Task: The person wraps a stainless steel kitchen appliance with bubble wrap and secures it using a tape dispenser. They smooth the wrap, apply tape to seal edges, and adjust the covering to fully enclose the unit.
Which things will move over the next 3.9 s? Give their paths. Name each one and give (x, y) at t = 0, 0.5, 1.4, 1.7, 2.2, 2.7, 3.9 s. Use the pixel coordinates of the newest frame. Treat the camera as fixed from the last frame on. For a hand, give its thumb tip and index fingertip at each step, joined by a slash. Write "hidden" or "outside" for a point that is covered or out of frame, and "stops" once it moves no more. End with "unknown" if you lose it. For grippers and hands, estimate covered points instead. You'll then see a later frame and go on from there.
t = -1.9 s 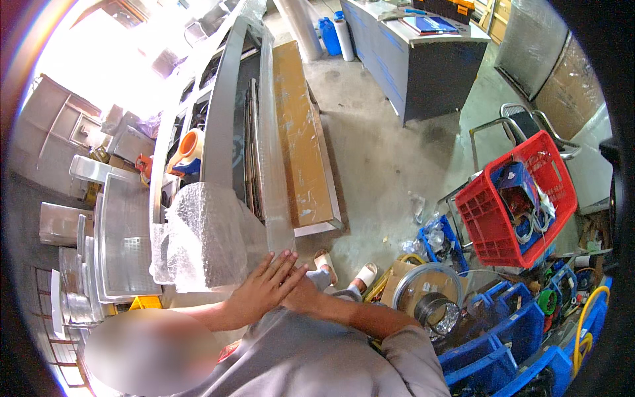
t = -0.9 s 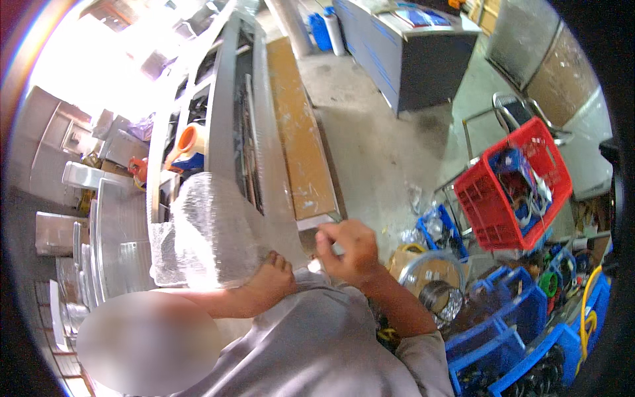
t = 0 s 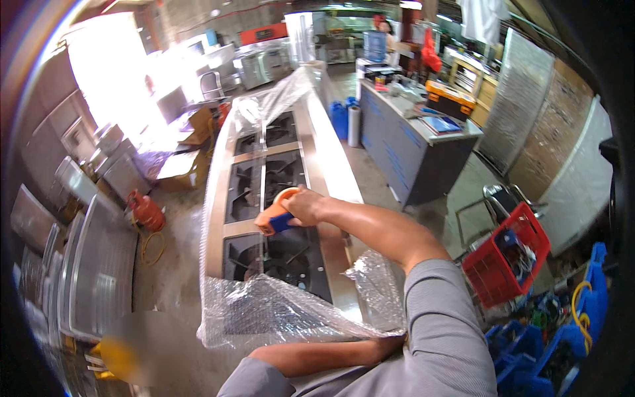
blue and orange tape dispenser: (281, 211) (441, 192) (366, 305) (371, 308) (377, 320) (384, 337) (333, 349)
bubble wrap sheet: (303, 303) (336, 297) (373, 290) (372, 289) (362, 290) (354, 291) (358, 313)
left hand: (387, 346)/(383, 340) (369, 345)/(366, 336) (360, 342)/(360, 335) (361, 343)/(360, 335) (364, 346)/(360, 336) (361, 345)/(359, 335) (370, 330)/(370, 327)
right hand: (290, 224)/(289, 205) (449, 206)/(424, 188) (362, 289)/(365, 301) (366, 291)/(366, 306) (372, 303)/(367, 317) (383, 317)/(374, 332) (357, 342)/(340, 334)

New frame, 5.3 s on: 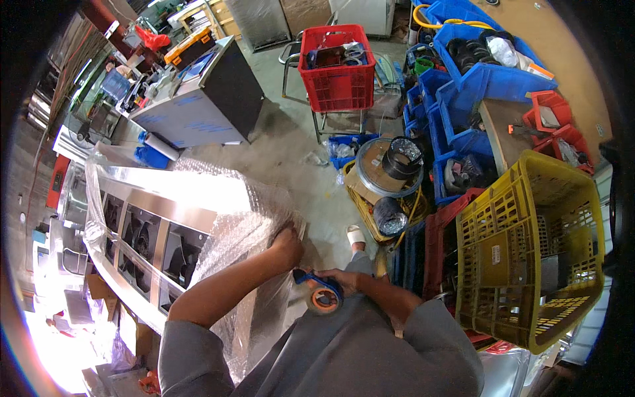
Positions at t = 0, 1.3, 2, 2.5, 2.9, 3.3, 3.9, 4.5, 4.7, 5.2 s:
blue and orange tape dispenser: (320, 292) (351, 173) (329, 187) (308, 240) (301, 256) (283, 271) (335, 296) (364, 220) (361, 213) (327, 258)
left hand: (292, 259)/(288, 252) (322, 164)/(299, 165) (285, 159)/(280, 167) (232, 229)/(223, 228) (295, 159)/(290, 150) (334, 246)/(320, 237) (315, 318)/(285, 292) (351, 195)/(350, 208) (342, 198)/(341, 203) (242, 204)/(235, 203)
right hand: (314, 270)/(314, 285) (355, 177)/(357, 173) (332, 183)/(328, 199) (309, 225)/(309, 253) (301, 243)/(299, 269) (307, 283)/(301, 301) (335, 302)/(350, 290) (365, 221)/(364, 227) (361, 212)/(360, 223) (322, 246)/(330, 260)

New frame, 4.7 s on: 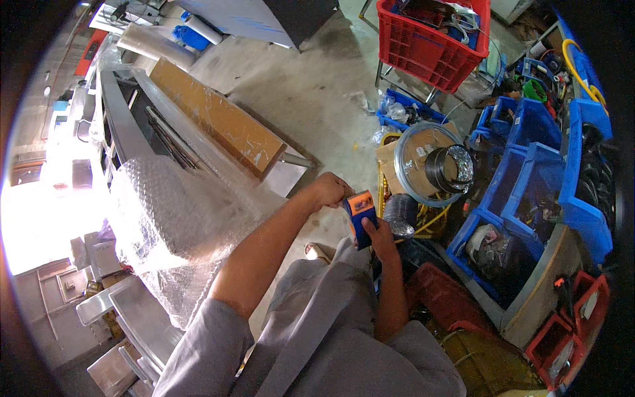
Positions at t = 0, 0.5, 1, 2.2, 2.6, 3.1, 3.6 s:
blue and orange tape dispenser: (362, 217) (303, 245) (338, 237) (368, 196) (292, 228) (288, 229) (277, 244)
left hand: (348, 195)/(346, 196) (236, 153)/(230, 147) (330, 171)/(315, 173) (325, 145)/(314, 131) (245, 177)/(242, 159) (232, 191)/(231, 163) (292, 155)/(286, 146)
right hand: (361, 220)/(357, 225) (303, 231)/(307, 246) (340, 232)/(344, 240) (366, 201)/(371, 207) (295, 213)/(291, 232) (293, 209)/(287, 232) (286, 233)/(277, 251)

